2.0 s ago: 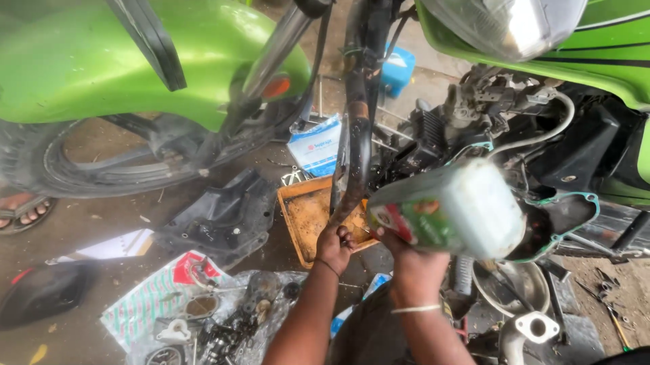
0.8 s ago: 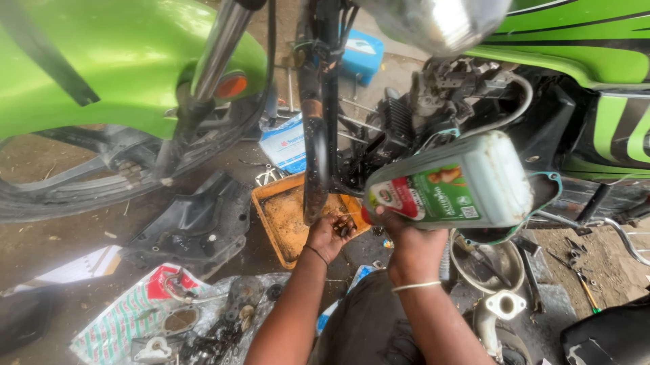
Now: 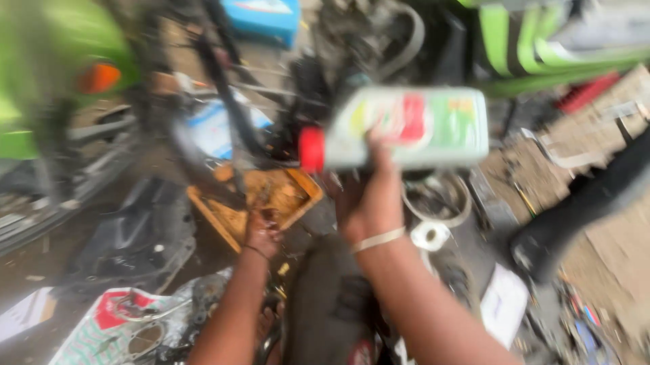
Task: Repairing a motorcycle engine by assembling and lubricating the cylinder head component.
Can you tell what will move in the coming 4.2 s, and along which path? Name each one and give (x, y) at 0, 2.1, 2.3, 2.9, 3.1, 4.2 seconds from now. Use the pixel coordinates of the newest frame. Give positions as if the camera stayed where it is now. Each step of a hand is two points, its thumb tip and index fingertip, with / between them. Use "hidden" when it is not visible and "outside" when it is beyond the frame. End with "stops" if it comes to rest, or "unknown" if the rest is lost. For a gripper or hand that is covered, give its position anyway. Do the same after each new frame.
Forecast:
oil bottle with red cap: (398, 130) hidden (527, 321) (515, 306) stops
finned cylinder head with intake pipe: (363, 331) (363, 331) (363, 331) (363, 331) (363, 331) (512, 356)
steel engine valve: hidden (231, 271) (260, 280) outside outside (477, 346)
steel engine valve: hidden (238, 281) (266, 290) (290, 351) hidden hidden
left hand: (259, 199)/(272, 211) (211, 267)/(226, 265) (235, 277)/(249, 275) (272, 339)/(281, 334) (310, 311)/(321, 304) (452, 205)/(413, 206)

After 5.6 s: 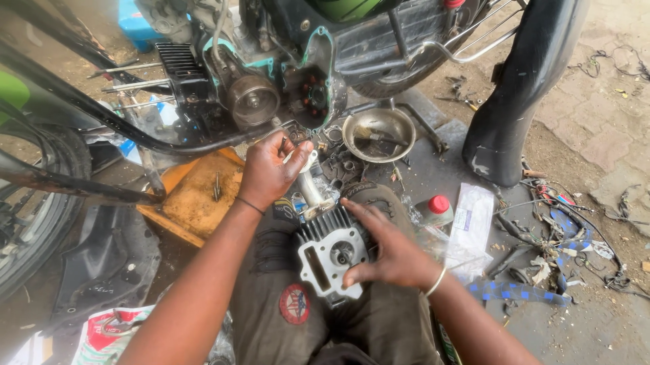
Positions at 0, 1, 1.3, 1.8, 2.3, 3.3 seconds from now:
steel engine valve: hidden hidden hidden (349, 310) (356, 275) (343, 267)
left hand: (311, 147)/(287, 160) (305, 175)/(303, 173) (259, 198)/(272, 202) (346, 314)/(375, 300) (343, 330)/(347, 324) (323, 310)/(323, 306)
right hand: (347, 291)/(343, 200) (342, 276)/(346, 217) (342, 266)/(351, 215) (370, 347)/(371, 335) (371, 278)/(364, 275) (345, 272)/(380, 229)

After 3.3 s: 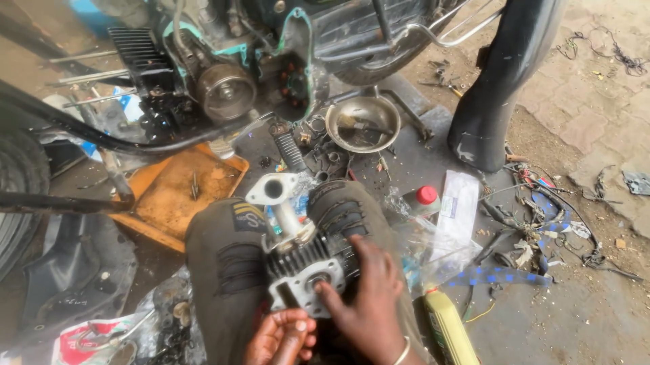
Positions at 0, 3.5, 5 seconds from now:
finned cylinder head with intake pipe: (307, 274) (296, 305) (296, 305)
right hand: (321, 288)/(358, 238) outside outside

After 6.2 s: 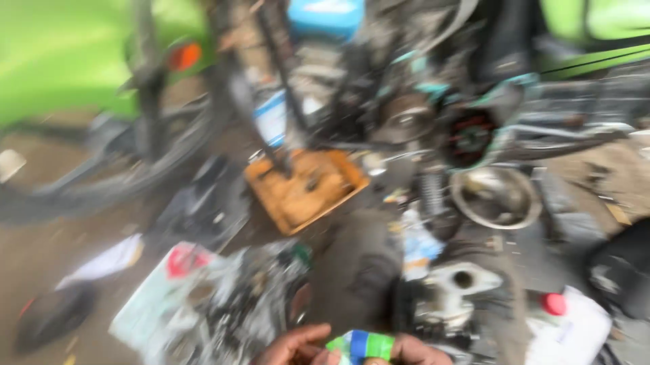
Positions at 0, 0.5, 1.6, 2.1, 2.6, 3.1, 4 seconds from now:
small green and blue packet: (361, 348) (487, 261) hidden hidden hidden (382, 219) (419, 210)
left hand: (328, 354)/(324, 337) (492, 238)/(485, 183) unknown
right hand: (384, 363)/(383, 351) (513, 280)/(516, 274) (567, 361)/(557, 362) (445, 304)/(439, 293) (430, 286)/(426, 281) (534, 268)/(496, 265) (437, 219)/(446, 235)

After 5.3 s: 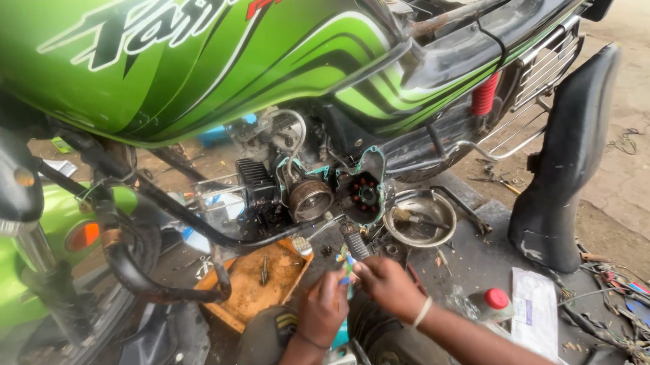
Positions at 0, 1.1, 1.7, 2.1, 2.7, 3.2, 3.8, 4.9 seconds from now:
small green and blue packet: (347, 272) (361, 290) (366, 282) (309, 233) (362, 254) (369, 271) (354, 264) (355, 288)
flat yellow cutting blade: hidden hidden (396, 320) (397, 287) (400, 241) (436, 244) hidden (386, 266)
left hand: (347, 282)/(343, 277) (356, 269)/(357, 274) (362, 267)/(364, 262) (294, 217)/(303, 220) (353, 233)/(357, 235) (322, 240)/(355, 257) (362, 275)/(342, 255) (347, 289)/(343, 288)
right hand: (354, 273)/(356, 283) (363, 279)/(366, 280) (377, 274)/(386, 289) unknown

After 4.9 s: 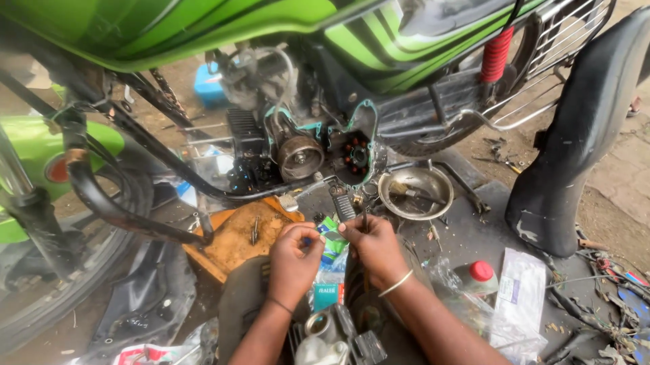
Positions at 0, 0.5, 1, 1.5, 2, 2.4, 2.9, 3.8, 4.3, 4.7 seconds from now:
small green and blue packet: (330, 239) (329, 243) (337, 254) (342, 244) (346, 234) (342, 233) (326, 238) (307, 256) (306, 257) (321, 243)
flat yellow cutting blade: (366, 223) (357, 226) (364, 229) (335, 281) (335, 270) (345, 272) (374, 280) (420, 302) (419, 310) (414, 304)
left hand: (321, 239)/(317, 237) (317, 249)/(315, 252) (328, 252)/(320, 245) (332, 226)/(329, 223) (341, 220)/(329, 222) (336, 219)/(326, 222) (314, 229)/(307, 231) (292, 245)/(291, 248) (292, 244)/(293, 249) (317, 247)/(298, 225)
right hand: (340, 228)/(343, 229) (338, 223)/(342, 225) (337, 237)/(336, 233) (348, 222)/(334, 224) (360, 220)/(347, 220) (355, 220)/(341, 222) (392, 222)/(384, 231) (424, 276)/(421, 278) (440, 285)/(435, 285) (431, 299)/(427, 295)

